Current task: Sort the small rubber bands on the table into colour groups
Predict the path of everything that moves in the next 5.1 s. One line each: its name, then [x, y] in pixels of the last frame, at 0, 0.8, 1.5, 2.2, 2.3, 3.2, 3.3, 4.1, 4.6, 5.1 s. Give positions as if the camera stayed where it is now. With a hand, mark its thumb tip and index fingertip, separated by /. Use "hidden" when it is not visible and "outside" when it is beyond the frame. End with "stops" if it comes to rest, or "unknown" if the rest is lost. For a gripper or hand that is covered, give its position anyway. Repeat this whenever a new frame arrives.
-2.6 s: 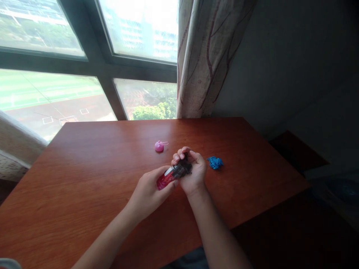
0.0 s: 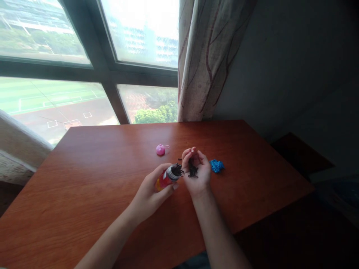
small clear plastic bottle: [168, 177] [173, 182] [171, 180] [169, 181] [167, 182] [162, 171] [159, 170] [152, 168] [153, 169] [159, 171]
bunch of black rubber bands: [192, 169] [190, 167] [181, 172] [180, 177] [178, 177] [166, 165] [163, 164] [156, 163] [157, 163] [164, 166]
small tuft of black rubber bands: hidden hidden hidden hidden hidden [169, 189] [169, 189] [169, 189] [168, 184] [178, 171]
left hand: [179, 185]/[178, 171] [177, 189]/[181, 182] [176, 185]/[181, 174] [177, 186]/[179, 171] [176, 186]/[179, 171] [171, 175]/[171, 164] [169, 174]/[168, 163] [162, 171]/[161, 161] [162, 171]/[162, 162] [167, 176]/[167, 166]
right hand: [196, 151]/[198, 149] [201, 145]/[192, 150] [183, 164]/[183, 152] [176, 177]/[169, 158] [175, 177]/[167, 161] [189, 153]/[183, 154] [190, 153]/[186, 154] [175, 176]/[169, 181] [174, 181]/[170, 184] [183, 172]/[181, 172]

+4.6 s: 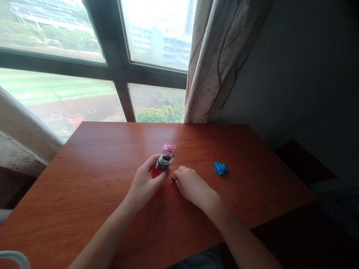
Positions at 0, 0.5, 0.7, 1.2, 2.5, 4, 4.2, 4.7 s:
small clear plastic bottle: [160, 167] [166, 169] [170, 173] [171, 173] [172, 175] [169, 172] [169, 173] [169, 170]
bunch of black rubber bands: [164, 161] [171, 165] [176, 169] [177, 169] [177, 172] [172, 171] [172, 171] [171, 167]
small tuft of black rubber bands: [174, 182] [185, 170] [186, 169] [186, 165] [178, 164] hidden hidden hidden
left hand: [169, 169]/[168, 160] [174, 174]/[174, 165] [178, 178]/[179, 168] [177, 178]/[178, 167] [181, 180]/[183, 165] [180, 178]/[178, 165] [180, 178]/[178, 165] [178, 175]/[177, 163]
right hand: [178, 180]/[174, 182] [188, 171]/[186, 172] [188, 167]/[186, 168] [189, 166]/[186, 166] [184, 164]/[177, 165] [189, 175]/[176, 179] [190, 182]/[176, 183] [190, 168]/[187, 168]

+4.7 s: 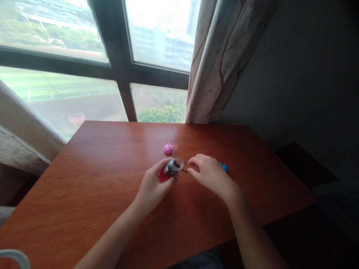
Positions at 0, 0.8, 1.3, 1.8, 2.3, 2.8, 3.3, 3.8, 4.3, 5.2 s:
small clear plastic bottle: [170, 170] [172, 174] [173, 175] [174, 176] [176, 175] [176, 174] [173, 172] [174, 173] [177, 178] [176, 178]
bunch of black rubber bands: [173, 167] [175, 172] [175, 174] [177, 174] [177, 174] [178, 174] [175, 171] [175, 172] [178, 177] [176, 180]
bunch of blue rubber bands: [225, 168] [225, 168] [225, 168] [225, 168] [225, 168] [223, 166] [231, 165] [244, 165] [220, 156] [203, 160]
left hand: [179, 175]/[178, 164] [180, 179]/[180, 167] [180, 180]/[182, 169] [180, 180]/[182, 168] [181, 180]/[181, 168] [182, 180]/[181, 167] [181, 178]/[179, 165] [182, 179]/[181, 167] [181, 184]/[184, 172] [175, 183]/[180, 174]
right hand: [191, 169]/[189, 168] [189, 169]/[183, 170] [195, 185]/[183, 176] [203, 178]/[190, 175] [230, 161]/[229, 159] [210, 162]/[219, 164] [209, 163]/[210, 166] [229, 153]/[230, 163] [205, 146]/[207, 152] [196, 150]/[197, 155]

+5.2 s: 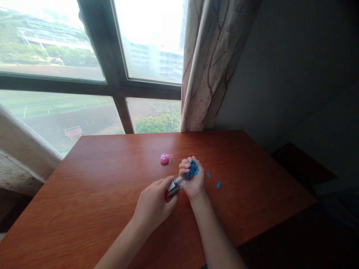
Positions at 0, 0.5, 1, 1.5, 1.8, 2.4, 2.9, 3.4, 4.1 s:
bunch of blue rubber bands: [192, 170] [188, 171] [186, 174] [186, 173] [186, 174] [180, 180] [175, 183] [175, 180] [176, 181]
right hand: [192, 158]/[193, 163] [188, 156]/[187, 159] [192, 155]/[189, 166] [194, 157]/[188, 167] [190, 162]/[188, 166] [182, 174]/[187, 170] [175, 178]/[181, 173] [183, 171]/[185, 171] [182, 173]/[183, 160]

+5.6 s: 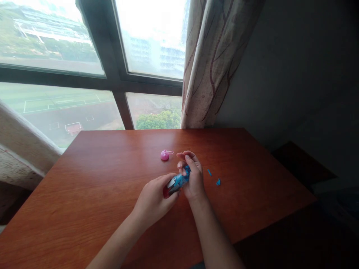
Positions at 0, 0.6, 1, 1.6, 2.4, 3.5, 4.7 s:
small clear plastic bottle: [173, 186] [171, 184] [170, 185] [171, 181] [171, 186] [167, 181] [165, 176]
bunch of blue rubber bands: [182, 177] [178, 177] [177, 180] [179, 175] [184, 178] [175, 176] [169, 171]
left hand: [175, 192]/[181, 181] [173, 189]/[178, 181] [173, 189]/[177, 179] [174, 188]/[177, 177] [172, 194]/[178, 187] [175, 187]/[177, 174] [175, 180]/[173, 169]
right hand: [186, 156]/[186, 155] [182, 172]/[182, 162] [176, 176]/[178, 164] [187, 166]/[185, 162] [192, 155]/[186, 151] [178, 170]/[176, 152] [189, 167]/[187, 164]

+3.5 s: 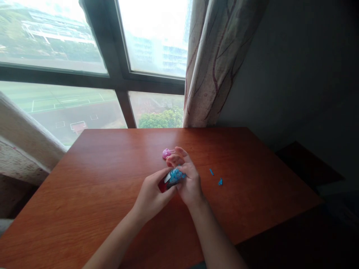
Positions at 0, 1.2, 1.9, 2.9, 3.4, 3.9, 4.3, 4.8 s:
small clear plastic bottle: [169, 180] [166, 175] [155, 167] [156, 168] [156, 168] stops
bunch of blue rubber bands: [177, 175] [171, 170] [159, 162] [160, 162] [160, 164] stops
small tuft of blue rubber bands: [220, 182] hidden [220, 180] [210, 170] [178, 182] [177, 185] [168, 194] [171, 184]
blue rubber band: hidden [168, 194] [168, 194] [168, 194] [168, 194] [168, 194] [166, 195] [170, 184]
left hand: [177, 186]/[178, 173] [176, 179]/[175, 168] [169, 173]/[165, 160] [167, 172]/[164, 160] [166, 173]/[165, 160] stops
right hand: [179, 169]/[177, 151] [190, 166]/[189, 163] [222, 182]/[219, 182] [214, 171]/[210, 171] [180, 182]/[179, 182] [180, 185]/[178, 186] [172, 193]/[168, 195] [173, 186]/[170, 187]

